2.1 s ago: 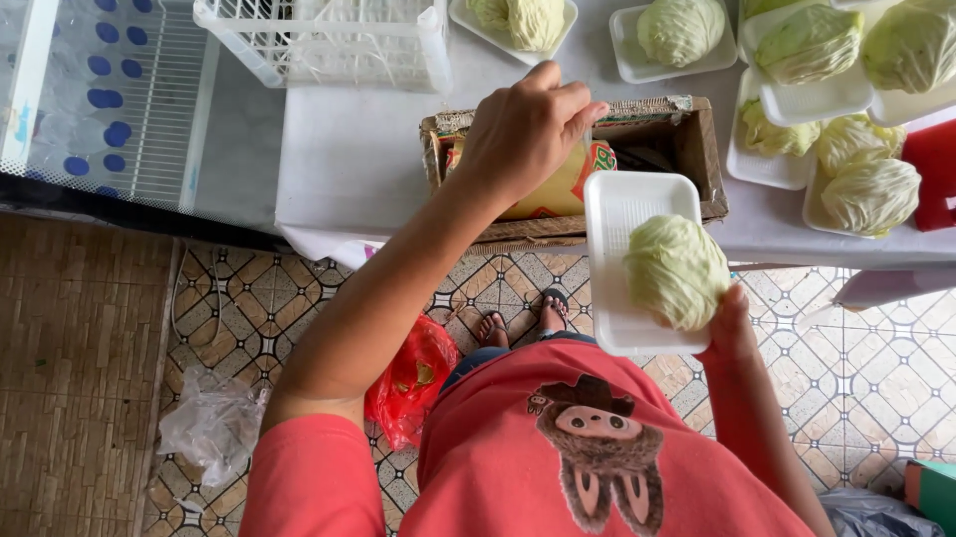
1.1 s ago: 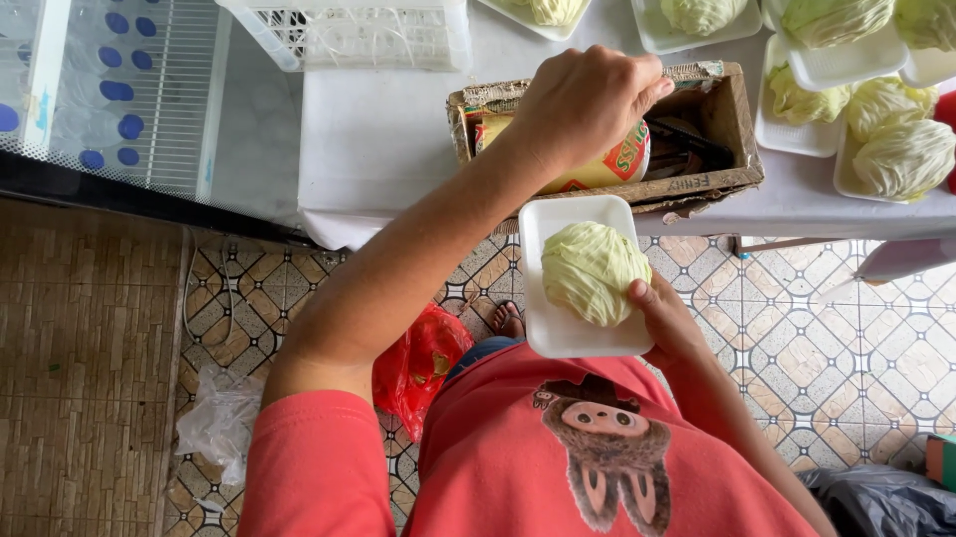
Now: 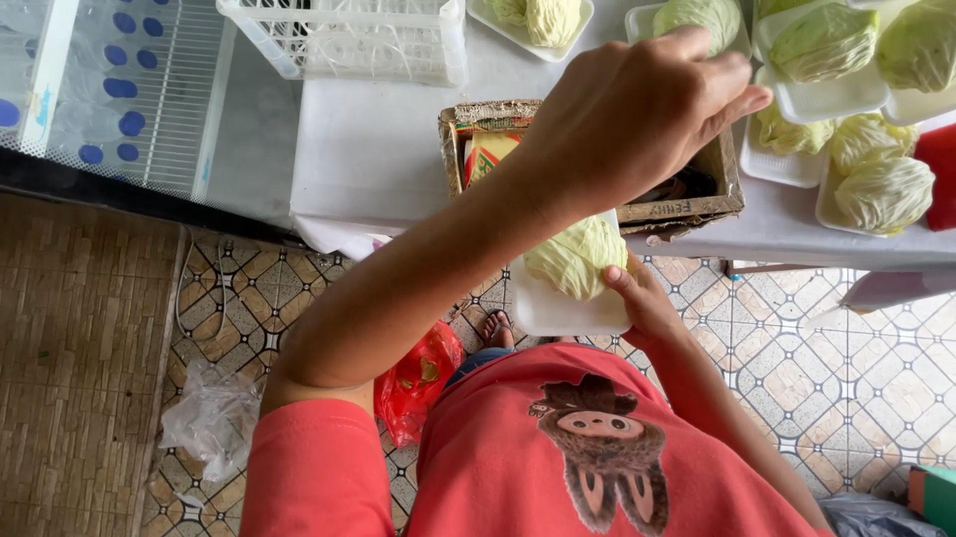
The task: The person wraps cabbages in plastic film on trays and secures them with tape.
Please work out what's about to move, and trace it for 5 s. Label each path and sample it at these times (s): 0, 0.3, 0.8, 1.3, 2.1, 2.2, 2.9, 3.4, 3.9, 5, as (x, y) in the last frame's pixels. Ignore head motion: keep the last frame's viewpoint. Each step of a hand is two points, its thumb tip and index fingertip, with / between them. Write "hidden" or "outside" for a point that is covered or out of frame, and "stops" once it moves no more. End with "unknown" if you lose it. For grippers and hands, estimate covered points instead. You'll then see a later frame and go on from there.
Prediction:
white foam tray with cabbage: (572, 272) (574, 277) (563, 242) (575, 233) (576, 234) (577, 237) (568, 255) (564, 263) (557, 287) (569, 342)
yellow roll of plastic film: (500, 158) (503, 163) (546, 185) (546, 167) stops
black cutter knife: (671, 168) (671, 168) (671, 168) (671, 168) (671, 168) (671, 168) (671, 168) (671, 168) (671, 168) (612, 183)
left hand: (760, 101)/(701, 103) (831, 90)/(753, 96) (893, 406)/(766, 382) (594, 376)/(580, 389) (537, 332)/(559, 305) (493, 332)/(508, 308) (495, 234)/(539, 256) (541, 251)/(533, 262) (544, 325)/(536, 260) (550, 379)/(543, 321)
right hand: (607, 274)/(587, 242) (606, 263)/(582, 250) (601, 228)/(598, 245) (609, 210)/(576, 205) (616, 217)/(595, 220) (615, 219)/(596, 223) (593, 244)/(599, 251) (576, 289)/(596, 239) (580, 362)/(592, 265) (646, 205)/(644, 213)

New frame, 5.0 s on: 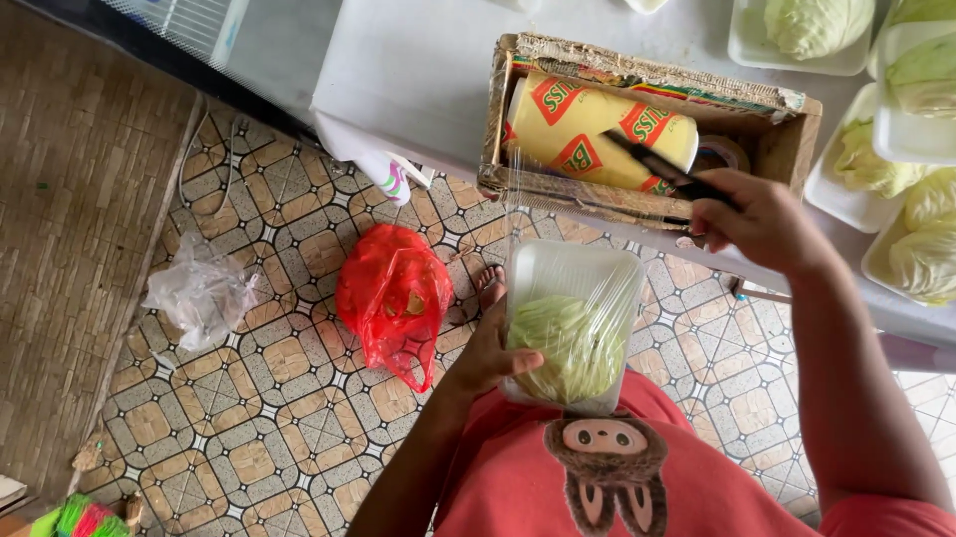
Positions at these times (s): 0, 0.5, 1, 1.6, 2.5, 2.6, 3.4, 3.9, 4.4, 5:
white foam tray with cabbage: (571, 327) (567, 331) (560, 324) (622, 307) (622, 311) (617, 312) (611, 285) (621, 288) (612, 305) (600, 329)
black cutter knife: (669, 172) (626, 190) (779, 242) (762, 158) (779, 202) stops
left hand: (541, 358)/(549, 296) (538, 361)/(545, 304) (535, 353)/(544, 316) (600, 339)/(600, 285) (603, 363)/(601, 288) (596, 367)/(591, 290) (608, 322)/(595, 262) (607, 338)/(602, 263) (604, 353)/(602, 272) (524, 243)/(578, 263)
right hand: (696, 205)/(690, 213) (647, 205)/(628, 182) (814, 266)/(804, 248) (772, 186)/(784, 180) (705, 163)/(670, 186) (730, 157)/(691, 189) (677, 191)/(660, 207) (753, 157)/(730, 176) (679, 197)/(670, 211) (648, 251)/(643, 249)

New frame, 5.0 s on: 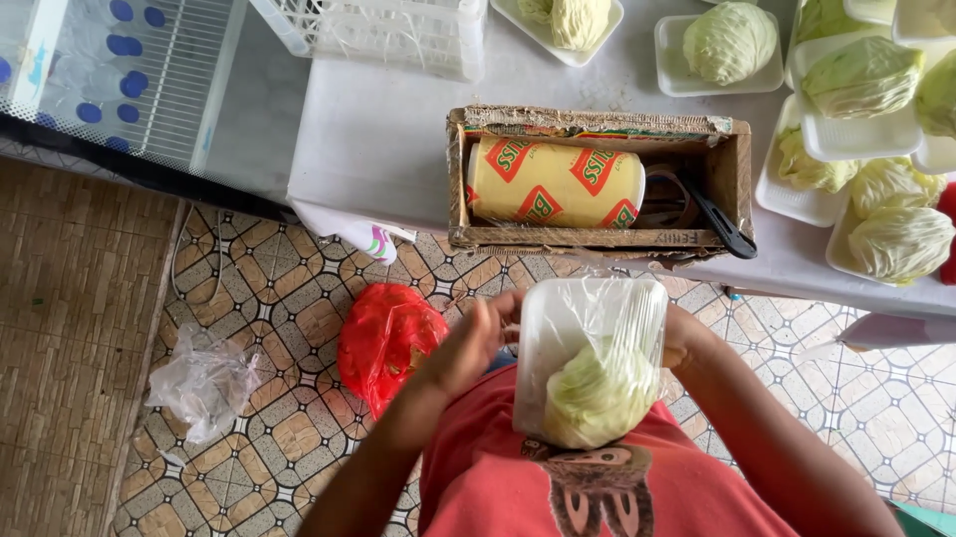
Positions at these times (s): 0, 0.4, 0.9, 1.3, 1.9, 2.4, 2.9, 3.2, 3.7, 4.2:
white foam tray with cabbage: (590, 362) (600, 376) (597, 414) (595, 404) (604, 392) (611, 409) (608, 408) (603, 391) (598, 395) (593, 389)
left hand: (493, 305)/(550, 311) (542, 237)/(541, 258) (514, 272)/(508, 297) (526, 256)/(524, 275) (554, 367)/(561, 363) (577, 380)/(583, 383) (578, 383)/(581, 390) (556, 386)/(571, 384) (537, 375)/(547, 376) (549, 366)/(551, 377)
right hand: (621, 281)/(616, 279) (624, 325)/(612, 312) (628, 337)/(609, 332) (633, 346)/(614, 367) (637, 338)/(618, 332) (618, 316)/(597, 329) (627, 286)/(620, 312) (630, 297)/(624, 313) (630, 323)/(619, 336) (667, 358)/(651, 367)

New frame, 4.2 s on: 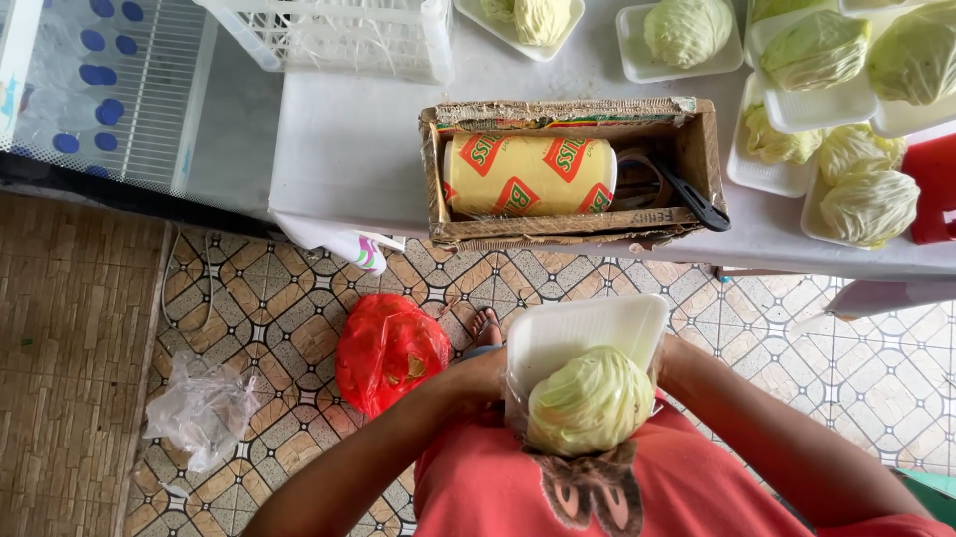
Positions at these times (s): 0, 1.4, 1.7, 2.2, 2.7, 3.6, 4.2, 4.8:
white foam tray with cabbage: (586, 374) (562, 363) (533, 330) (547, 272) (557, 351) (556, 375) (554, 370) (560, 367)
left hand: (538, 353)/(543, 365) (618, 315)/(573, 303) (529, 236)/(530, 261) (467, 221)/(495, 223) (525, 323)/(552, 308) (515, 312)/(573, 293) (541, 330)/(535, 349) (565, 320)/(557, 331)
right hand: (656, 339)/(641, 349) (599, 351)/(566, 357) (608, 312)/(565, 354) (664, 235)/(586, 235) (636, 275)/(595, 304) (601, 270)/(563, 297) (619, 283)/(572, 312) (630, 279)/(574, 322)

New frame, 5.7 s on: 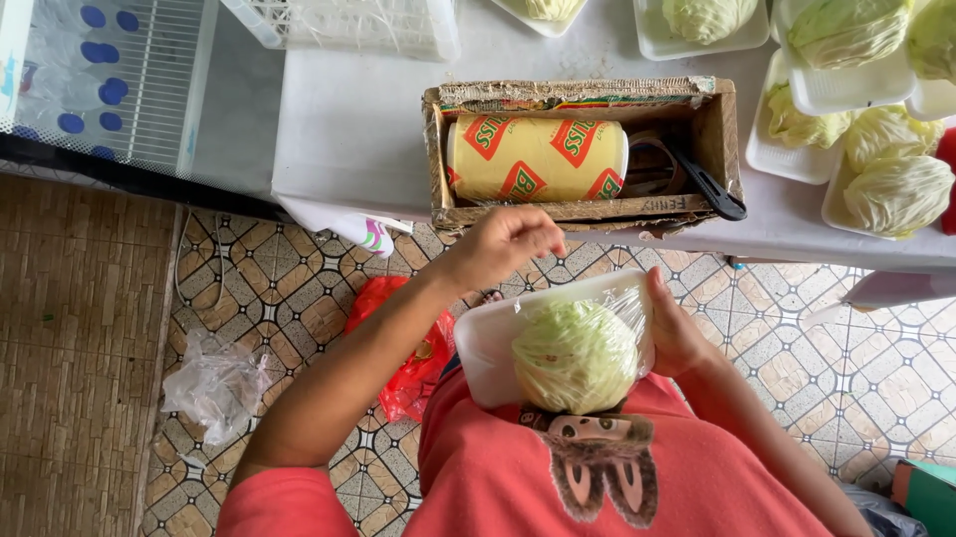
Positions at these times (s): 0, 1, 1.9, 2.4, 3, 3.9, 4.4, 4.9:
white foam tray with cabbage: (560, 343) (567, 351) (567, 357) (562, 347) (565, 353) (567, 360) (575, 372) (577, 370)
left hand: (563, 239)/(561, 253) (616, 270)/(603, 284) (607, 258)/(589, 290) (608, 234)/(594, 259) (569, 292)/(544, 301) (558, 253)/(551, 265) (551, 272)/(539, 291) (545, 288)/(534, 306)
right hand: (652, 268)/(581, 299) (632, 302)/(616, 285) (630, 256)/(611, 269) (594, 256)/(590, 287) (627, 249)/(618, 282) (634, 305)/(616, 296) (632, 266)/(628, 286) (595, 298)/(601, 321)

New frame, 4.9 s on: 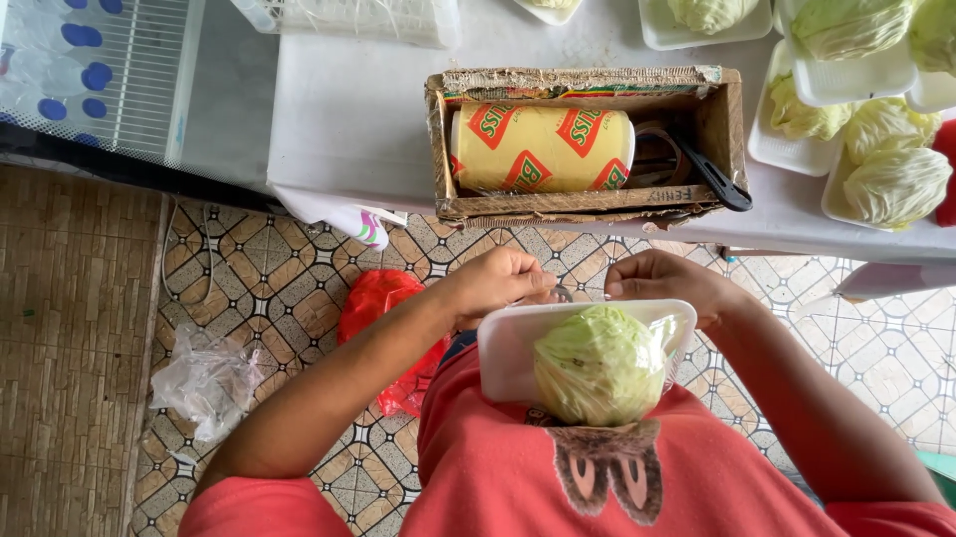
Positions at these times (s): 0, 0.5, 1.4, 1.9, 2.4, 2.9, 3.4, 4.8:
white foam tray with cabbage: (587, 359) (576, 351) (571, 365) (595, 375) (558, 318) (558, 186) (605, 233) (579, 347)
left hand: (555, 277)/(543, 296) (552, 292)/(544, 311) (551, 324)/(563, 317) (617, 373)/(619, 315) (585, 337)/(558, 269) (505, 203)/(514, 184) (462, 200)/(473, 182) (572, 255)/(561, 261)
right hand: (605, 287)/(611, 310) (593, 295)/(599, 316) (588, 319)/(593, 328) (604, 326)/(598, 335) (646, 244)/(606, 257) (667, 249)/(589, 202) (733, 223)/(642, 203) (620, 295)/(601, 295)

